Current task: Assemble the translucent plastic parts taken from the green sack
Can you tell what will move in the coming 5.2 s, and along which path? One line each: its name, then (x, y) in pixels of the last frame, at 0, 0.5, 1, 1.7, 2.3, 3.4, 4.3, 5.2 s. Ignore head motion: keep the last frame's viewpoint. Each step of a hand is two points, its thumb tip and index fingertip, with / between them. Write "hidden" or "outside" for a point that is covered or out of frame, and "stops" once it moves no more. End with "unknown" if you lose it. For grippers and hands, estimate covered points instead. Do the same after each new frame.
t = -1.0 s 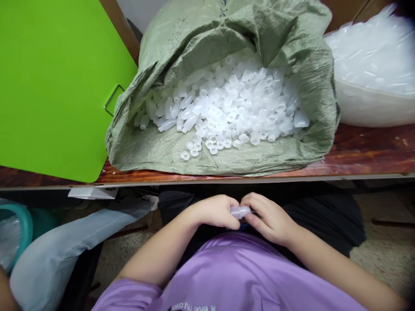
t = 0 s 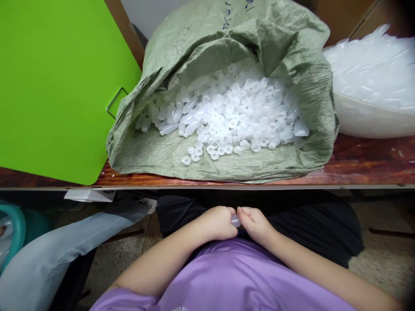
bunch of translucent plastic tubes: hidden hidden hidden hidden (156, 110) (156, 150) (147, 155) (216, 196)
small translucent plastic cap: hidden hidden (256, 149) (253, 151) (253, 152) (254, 151) (258, 152) (238, 192)
left hand: (232, 230)/(235, 226) (231, 215)/(229, 198) (173, 132)/(167, 123) (177, 117)/(169, 115) (163, 123)/(155, 109) (164, 155)/(156, 144) (161, 156)/(148, 147) (216, 186)/(218, 178)
right hand: (236, 208)/(241, 225) (252, 188)/(250, 188) (252, 152)/(254, 145) (252, 155)/(250, 148) (251, 156)/(250, 150) (250, 157)/(250, 148) (255, 156)/(258, 144) (250, 203)/(237, 197)

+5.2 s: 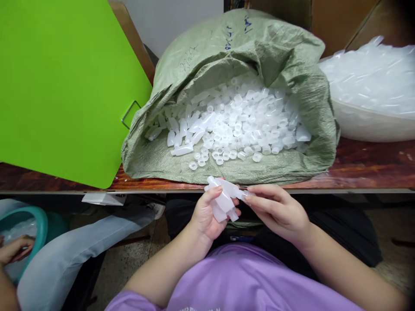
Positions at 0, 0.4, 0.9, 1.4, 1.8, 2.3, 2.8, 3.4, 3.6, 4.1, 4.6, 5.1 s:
bunch of translucent plastic tubes: (222, 199) (227, 205) (229, 206) (224, 204) (223, 208) (222, 201) (217, 190) (220, 192) (218, 191) (219, 192) (226, 197) (234, 210)
small translucent plastic cap: (244, 195) (252, 205) (252, 205) (245, 205) (237, 212) (243, 191) (236, 175) (242, 176) (239, 175) (241, 176) (254, 184) hidden
small translucent plastic cap: (257, 157) (257, 157) (257, 157) (257, 157) (257, 157) (257, 156) (238, 206) (238, 204) (236, 203) (236, 205) (239, 213) hidden
left hand: (222, 189)/(224, 182) (230, 199)/(228, 192) (232, 200)/(225, 191) (230, 201)/(224, 194) (230, 205)/(223, 198) (217, 192)/(217, 187) (211, 181)/(211, 178) (214, 181)/(215, 178) (212, 181)/(212, 178) (215, 184)/(213, 179) (222, 192)/(221, 186) (244, 221)/(241, 210)
right hand: (255, 206)/(243, 200) (253, 212)/(247, 204) (253, 209)/(246, 204) (246, 208)/(244, 208) (239, 208)/(237, 217) (256, 159)/(261, 152) (238, 214)/(230, 197) (240, 207)/(237, 210) (236, 214)/(236, 198) (238, 206)/(232, 205) (233, 212)/(244, 228) (253, 219)/(253, 224)

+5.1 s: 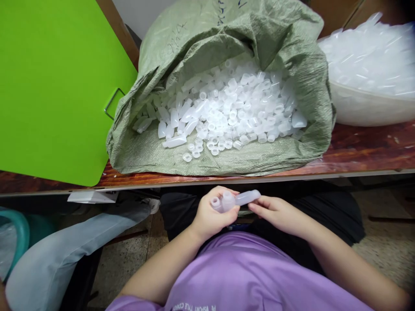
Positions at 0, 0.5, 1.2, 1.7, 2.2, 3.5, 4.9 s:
bunch of translucent plastic tubes: (231, 200) (241, 195) (236, 210) (233, 206) (237, 217) (235, 216) (235, 194)
small translucent plastic cap: hidden hidden (260, 136) (243, 202) (257, 211) (256, 207) hidden
left hand: (240, 211)/(237, 200) (244, 201)/(246, 195) (238, 221)/(242, 212) (249, 221)/(245, 208) (239, 225)/(253, 217) (247, 213)/(247, 216) (236, 201)/(236, 190)
right hand: (249, 208)/(249, 213) (254, 192)/(249, 189) (253, 140)/(262, 137) (244, 211)/(234, 201) (260, 217)/(253, 206) (258, 211)/(247, 198) (261, 177)/(257, 173)

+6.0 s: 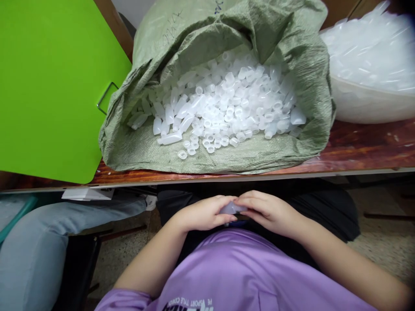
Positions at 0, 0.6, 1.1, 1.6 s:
left hand: (236, 220)/(243, 205) (234, 222)/(239, 209) (227, 216)/(230, 216) (229, 213)/(229, 215)
right hand: (246, 213)/(233, 209) (239, 214)/(236, 210) (238, 210)/(236, 212) (233, 209)/(239, 216)

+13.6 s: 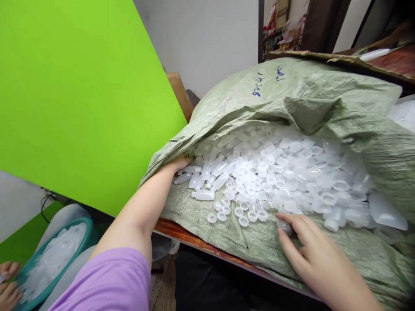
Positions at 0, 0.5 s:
left hand: (195, 158)/(189, 157) (190, 176)/(186, 161)

